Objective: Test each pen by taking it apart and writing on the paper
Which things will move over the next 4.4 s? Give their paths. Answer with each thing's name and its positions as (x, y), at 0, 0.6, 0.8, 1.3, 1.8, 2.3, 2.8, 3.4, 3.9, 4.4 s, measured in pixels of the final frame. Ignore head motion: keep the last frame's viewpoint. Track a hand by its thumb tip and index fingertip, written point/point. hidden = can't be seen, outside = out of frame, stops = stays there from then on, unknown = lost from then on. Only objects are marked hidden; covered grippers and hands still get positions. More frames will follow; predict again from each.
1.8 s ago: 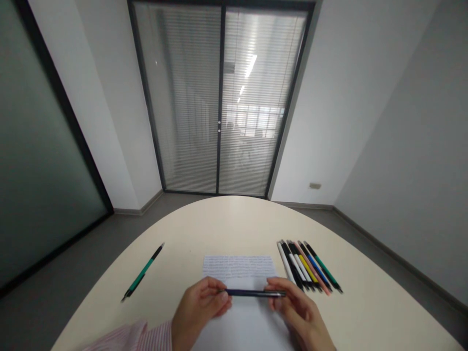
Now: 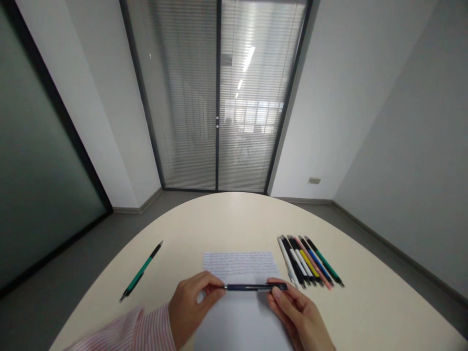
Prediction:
dark blue pen: (253, 287) (254, 286) (255, 287) (263, 293) (269, 296) (269, 295) (274, 284) (267, 287) (279, 278) (271, 284)
silver tip cone of the blue pen: (223, 287) (223, 285) (222, 286) (227, 298) (230, 300) (231, 301) (215, 280) (216, 281) (216, 281) hidden
left hand: (220, 290)/(223, 288) (219, 288)/(221, 290) (220, 288)/(222, 290) (229, 303)/(225, 304) (227, 303)/(227, 304) (227, 306)/(228, 305) (215, 284)/(219, 285) (217, 289)/(225, 272) (222, 286)/(220, 296) (232, 293)/(225, 288)
right hand: (274, 291)/(270, 281) (273, 290)/(270, 281) (274, 284)/(269, 278) (242, 303)/(240, 298) (242, 302)/(241, 300) (246, 303)/(247, 305) (254, 285)/(257, 289) (246, 293)/(247, 291) (260, 276)/(261, 277) (249, 286)/(249, 285)

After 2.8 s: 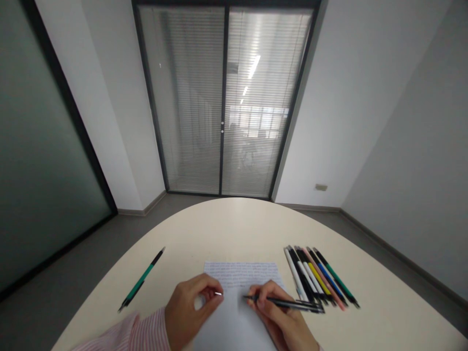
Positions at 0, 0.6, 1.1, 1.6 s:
left hand: (218, 298)/(222, 300) (220, 305)/(229, 285) (226, 301)/(223, 313) (236, 311)/(229, 304)
right hand: (260, 303)/(263, 307) (251, 312)/(253, 309) (266, 293)/(267, 294) (254, 304)/(254, 302)

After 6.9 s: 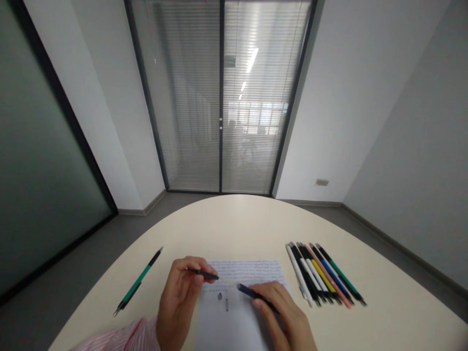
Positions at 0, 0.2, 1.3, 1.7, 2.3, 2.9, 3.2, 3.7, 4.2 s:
dark blue pen: (265, 303) (265, 302) (267, 301) (267, 300) (256, 304) (255, 307) (257, 301) stops
silver tip cone of the blue pen: (219, 295) (219, 295) (219, 295) (219, 295) (219, 295) (219, 295) (219, 295) (220, 274) (224, 285)
small pen spring: (227, 304) (227, 304) (222, 296) (220, 292) (223, 277) (226, 287) hidden hidden hidden
left hand: (199, 272)/(200, 269) (197, 273)/(198, 269) (222, 300)/(229, 302) (223, 280)/(222, 289) (220, 270)/(213, 264) (223, 285)/(220, 274) (214, 288)/(222, 274) (223, 281)/(223, 274) (226, 291)/(225, 285)

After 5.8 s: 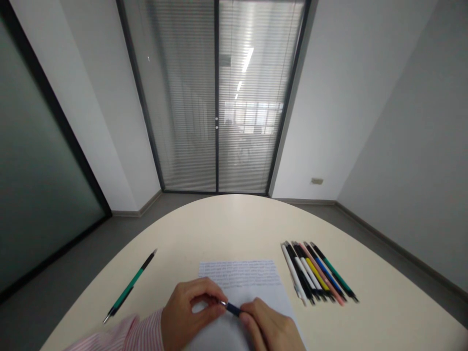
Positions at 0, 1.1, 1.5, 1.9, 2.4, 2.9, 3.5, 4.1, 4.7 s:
dark blue pen: (247, 318) (253, 261) (259, 275) (253, 270) (245, 271) (246, 284) (244, 277) (246, 278) (261, 268)
silver tip cone of the blue pen: (223, 303) (235, 289) (243, 303) (234, 293) (219, 280) hidden hidden hidden hidden
left hand: (222, 306)/(224, 305) outside outside outside outside outside outside outside outside

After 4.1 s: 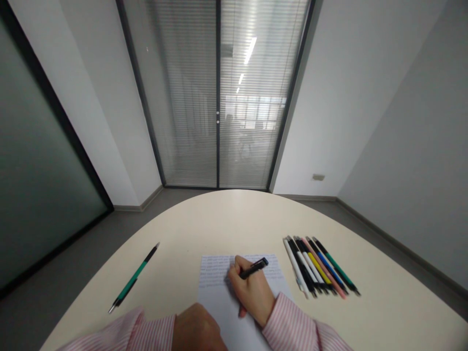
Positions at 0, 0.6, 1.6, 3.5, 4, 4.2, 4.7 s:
dark blue pen: (249, 271) (264, 261) (261, 265) (346, 269) stops
green pen with black grip: (135, 277) (135, 277) (135, 277) (135, 277) (167, 290) (183, 297) (238, 319)
silver tip cone of the green pen: (158, 245) (158, 245) (158, 245) (158, 245) (171, 258) (179, 265) (205, 291)
left hand: outside (228, 343)/outside outside (228, 350)/outside (158, 246)/(171, 235) (152, 249)/(169, 239) (207, 299)/(203, 311)
right hand: (229, 271)/(237, 280) (237, 251)/(235, 265) (280, 232)/(267, 262) unknown

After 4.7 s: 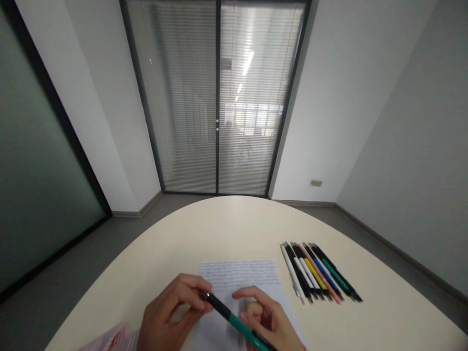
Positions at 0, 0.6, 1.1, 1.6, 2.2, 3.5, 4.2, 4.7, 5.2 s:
green pen with black grip: (235, 321) (256, 298) (256, 297) (257, 299) (255, 302) (253, 300) (256, 299) (260, 301) (272, 297)
silver tip cone of the green pen: (205, 293) (221, 294) (223, 291) (223, 293) (218, 298) (214, 295) (213, 298) (217, 295) (216, 293)
left hand: (207, 302)/(202, 314) (221, 300)/(222, 296) (220, 298)/(222, 294) (219, 298)/(222, 297) (221, 297)/(219, 299) (221, 297)/(223, 291) (215, 287)/(215, 309) (218, 296)/(220, 297) (216, 293)/(221, 295)
right hand: (237, 318)/(232, 304) (252, 290)/(242, 290) (251, 292)/(244, 294) (249, 293)/(244, 299) (248, 295)/(243, 301) (246, 299)/(244, 297) (248, 297)/(244, 293) (247, 306)/(251, 300) (258, 296)/(258, 287)

